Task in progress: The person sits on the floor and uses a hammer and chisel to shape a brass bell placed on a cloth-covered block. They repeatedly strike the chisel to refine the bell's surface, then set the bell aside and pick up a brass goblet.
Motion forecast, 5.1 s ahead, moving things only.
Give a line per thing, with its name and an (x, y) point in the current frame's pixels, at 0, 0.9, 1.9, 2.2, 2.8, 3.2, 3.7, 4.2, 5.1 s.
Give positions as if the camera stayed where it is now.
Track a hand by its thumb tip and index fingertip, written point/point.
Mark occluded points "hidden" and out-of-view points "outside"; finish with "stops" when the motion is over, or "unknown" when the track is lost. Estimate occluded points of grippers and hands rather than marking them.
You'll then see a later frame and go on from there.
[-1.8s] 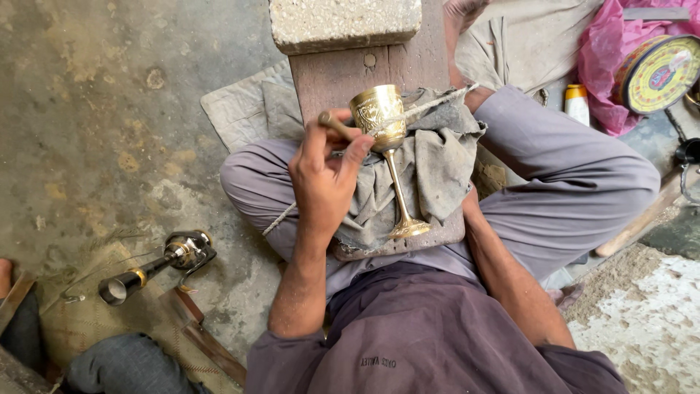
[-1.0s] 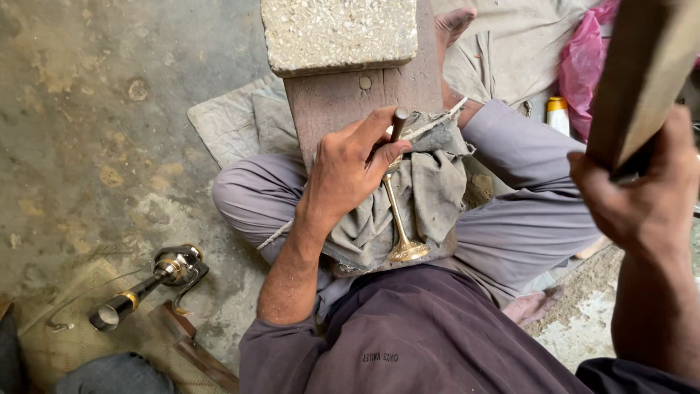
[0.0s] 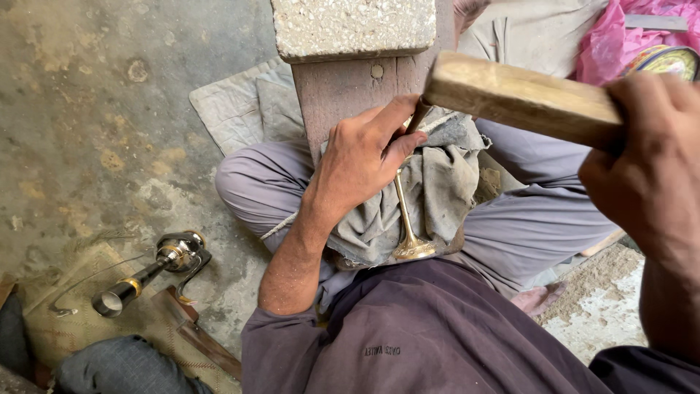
metal chisel: (417, 117) hidden (407, 163) (399, 168) (384, 176) (390, 173) (398, 170) (406, 166) (340, 155)
wooden mallet stick: (547, 106) (515, 105) (554, 156) (557, 198) (579, 202) (533, 185) (532, 191) (567, 174) (398, 269)
left hand: (426, 140)/(419, 103) (401, 150)/(383, 114) (418, 176)/(410, 151) (412, 180)/(413, 160) (403, 182)/(384, 166) (407, 184)/(396, 162) (403, 185)/(394, 164) (416, 182)/(407, 155) (359, 171)/(343, 156)
right hand: (608, 131)/(615, 112) (574, 137)/(571, 100) (591, 185)/(597, 164) (599, 193)/(594, 188) (604, 218)/(622, 200) (596, 185)/(594, 183) (603, 190)/(595, 180) (595, 212)/(616, 194) (417, 272)/(419, 258)

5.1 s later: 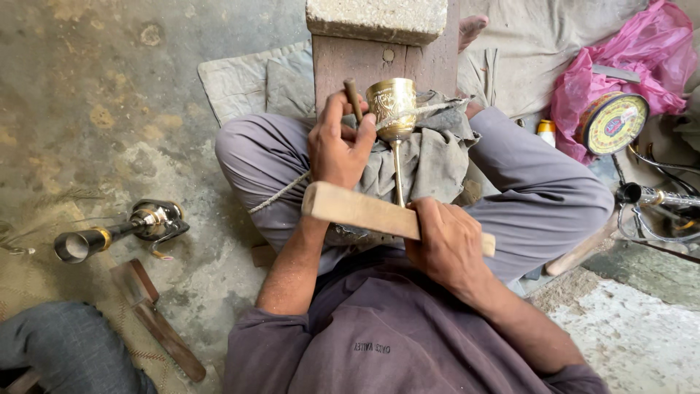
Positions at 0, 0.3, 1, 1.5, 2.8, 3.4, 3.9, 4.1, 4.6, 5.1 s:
metal chisel: (354, 102) (371, 119) (331, 115) (312, 120) (407, 111) (400, 118) (394, 125) (391, 116) (394, 120) (405, 117)
wooden mallet stick: (394, 219) (437, 209) (509, 152) (509, 159) (615, 95) (538, 140) (544, 144) (617, 104) (531, 104) (564, 109)
left hand: (370, 119)/(356, 103) (372, 137)/(363, 107) (349, 129)/(330, 109) (336, 130)/(321, 116) (413, 131)/(407, 97) (414, 136)/(413, 105) (408, 138)/(401, 114) (407, 133)/(392, 106) (408, 136)/(394, 109) (414, 134)/(406, 107)
right hand: (411, 225)/(416, 206) (431, 223)/(437, 202) (501, 140)/(502, 139) (497, 142)/(494, 138) (551, 143)/(594, 102) (560, 148)/(559, 129) (564, 147)/(571, 133) (555, 143)/(583, 119) (557, 137)/(569, 117) (555, 159)/(571, 134)

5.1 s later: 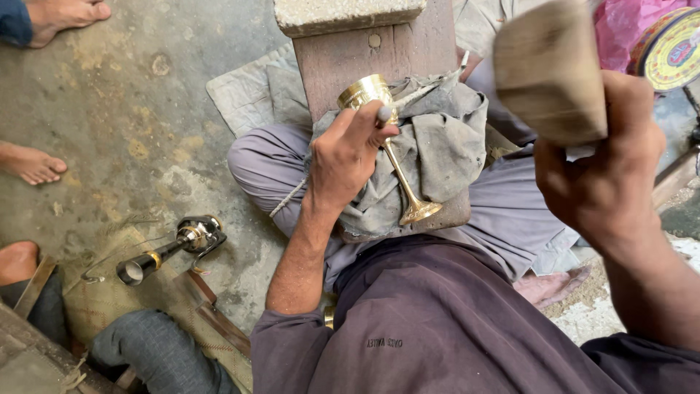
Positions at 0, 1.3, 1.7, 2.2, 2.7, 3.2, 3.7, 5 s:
metal chisel: (384, 115) (313, 130) (334, 122) (327, 127) (368, 119) (379, 107) hidden (360, 135)
wooden mallet stick: (556, 79) (481, 172) (428, 190) (484, 155) (524, 96) (497, 78) (517, 136) (507, 113)
left hand: (397, 130)/(381, 104) (339, 126)/(324, 120) (348, 137)/(333, 128) (345, 137)/(329, 126) (388, 134)/(364, 105) (395, 121)/(377, 92) (392, 139)/(386, 117) (376, 139)/(363, 121)
right hand: (553, 138)/(567, 108) (484, 170)/(477, 147) (432, 224)/(431, 197) (448, 214)/(448, 180) (506, 167)/(539, 106) (565, 102)/(555, 64) (566, 112)/(555, 94) (582, 127)/(562, 101)

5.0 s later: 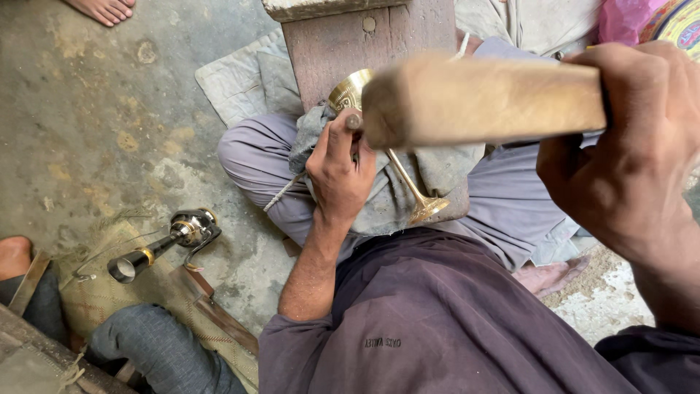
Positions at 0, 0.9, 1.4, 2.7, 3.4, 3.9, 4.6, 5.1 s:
metal chisel: (353, 126) (377, 115) (333, 134) (325, 126) hidden hidden hidden hidden
wooden mallet stick: (509, 101) (569, 69) (499, 105) (529, 146) (502, 161) (499, 154) hidden hidden
engraved brass goblet: (390, 153) (390, 153) (390, 153) (381, 139) (379, 143) (393, 163) stops
left hand: (370, 130)/(356, 110) (388, 128)/(371, 103) (361, 137)/(343, 132) (349, 131)/(333, 125) (346, 86)/(341, 95) (328, 95)/(322, 97) unknown
right hand: (589, 115)/(569, 88) (586, 129)/(586, 104) (584, 135)/(570, 114) (451, 207)/(473, 175) (441, 214)/(454, 184) (453, 199)/(464, 167) unknown

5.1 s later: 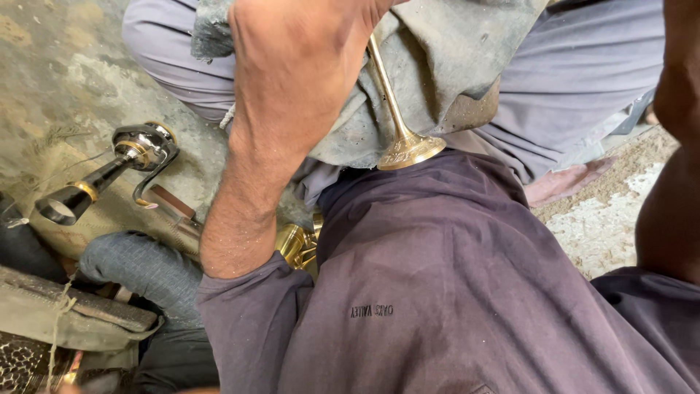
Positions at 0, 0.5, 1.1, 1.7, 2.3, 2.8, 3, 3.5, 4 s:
metal chisel: hidden (352, 1) outside outside outside outside outside outside outside
wooden mallet stick: hidden hidden hidden outside outside outside outside outside (389, 168)
engraved brass goblet: (381, 71) (381, 71) (381, 71) (381, 71) (381, 71) (381, 71) (381, 71) (381, 71) (374, 34)
left hand: (383, 1)/outside (363, 9)/outside outside (409, 0)/outside (412, 2)/outside outside outside (381, 1)/outside (309, 21)/outside

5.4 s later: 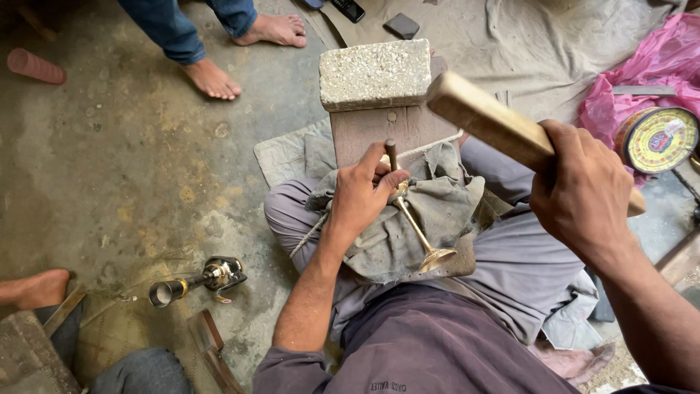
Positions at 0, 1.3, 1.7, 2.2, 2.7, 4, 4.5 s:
metal chisel: (393, 156) hidden (391, 166) (393, 170) (406, 165) (351, 169) (366, 157)
wooden mallet stick: (520, 137) (519, 163) (510, 133) (513, 151) (517, 150) (478, 217) (477, 152)
engraved brass goblet: (400, 200) (400, 200) (400, 200) (400, 200) (400, 200) (397, 197) (374, 150)
left hand: (410, 174)/(395, 154) (415, 189)/(413, 166) (406, 179)/(393, 157) (408, 181)/(395, 161) (417, 181)/(407, 157) (364, 179)/(350, 166) (379, 167)/(371, 155)
right hand: (547, 163)/(543, 131) (543, 185)/(540, 164) (540, 163)/(546, 141) (540, 160)/(539, 153) (542, 187)/(544, 165) (445, 256)/(450, 234) (465, 169)/(457, 171)

